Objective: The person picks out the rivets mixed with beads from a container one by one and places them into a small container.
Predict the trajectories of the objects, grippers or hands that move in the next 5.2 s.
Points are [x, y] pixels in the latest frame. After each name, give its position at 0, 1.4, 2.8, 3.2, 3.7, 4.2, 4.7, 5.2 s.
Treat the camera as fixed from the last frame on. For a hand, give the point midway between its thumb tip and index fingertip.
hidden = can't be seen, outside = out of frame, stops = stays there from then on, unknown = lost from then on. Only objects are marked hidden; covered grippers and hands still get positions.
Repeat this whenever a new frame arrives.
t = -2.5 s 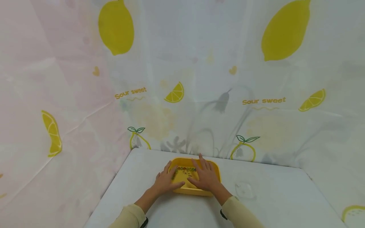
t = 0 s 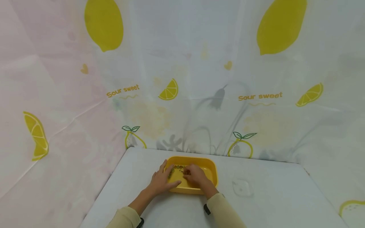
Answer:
small metal rivet: hidden hidden [184, 176] [184, 176] [185, 170] [206, 163] [218, 163] [234, 160]
right hand: [180, 177] [183, 177] [181, 178] [181, 177] [183, 170] [203, 163] [216, 163] [231, 161]

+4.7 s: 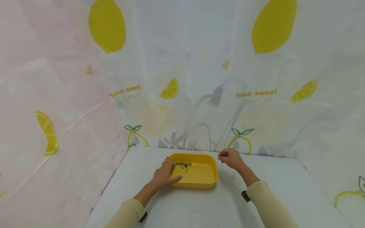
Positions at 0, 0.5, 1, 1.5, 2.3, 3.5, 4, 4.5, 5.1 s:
small metal rivet: [218, 158] [233, 155] [240, 161] [241, 164] [240, 165] [239, 167] stops
right hand: [216, 159] [230, 156] [238, 162] [239, 164] [238, 166] stops

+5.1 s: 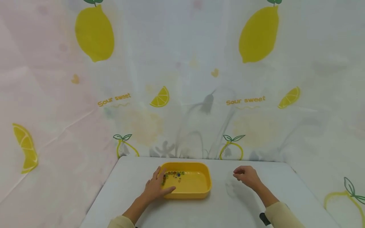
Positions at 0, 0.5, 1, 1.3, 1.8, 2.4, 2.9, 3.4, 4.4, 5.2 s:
right hand: [232, 175] [230, 176] [230, 177] [233, 178] [234, 179] [232, 162] [245, 165] [249, 167] [231, 161] [205, 163]

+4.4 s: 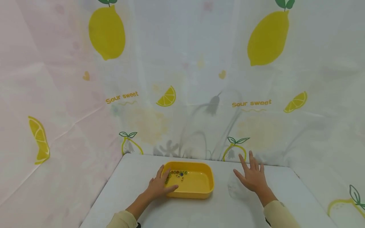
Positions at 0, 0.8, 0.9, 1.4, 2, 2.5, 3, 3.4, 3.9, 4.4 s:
right hand: [234, 163] [208, 164] [206, 164] [192, 167] [181, 170] [176, 171] [176, 177] [177, 180] stops

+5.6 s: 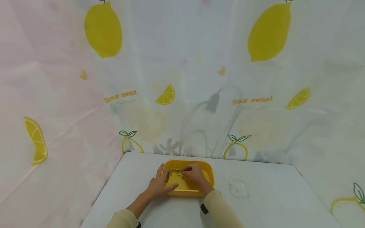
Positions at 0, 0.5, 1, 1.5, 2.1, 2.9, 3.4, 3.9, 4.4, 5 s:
small metal rivet: [182, 172] [184, 168] [190, 166] [193, 163] [205, 164] [222, 167] [231, 169] [235, 172] [238, 174] [240, 177]
right hand: [179, 172] [181, 168] [186, 167] [190, 163] [202, 164] [220, 167] [230, 170] [233, 173] [236, 174] [239, 178]

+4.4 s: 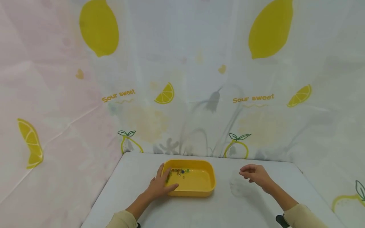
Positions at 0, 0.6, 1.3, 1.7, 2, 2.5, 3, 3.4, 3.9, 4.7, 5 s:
right hand: [237, 173] [240, 177] [240, 177] [240, 177] [240, 177] [241, 176] [237, 167] [227, 164] [214, 162] unknown

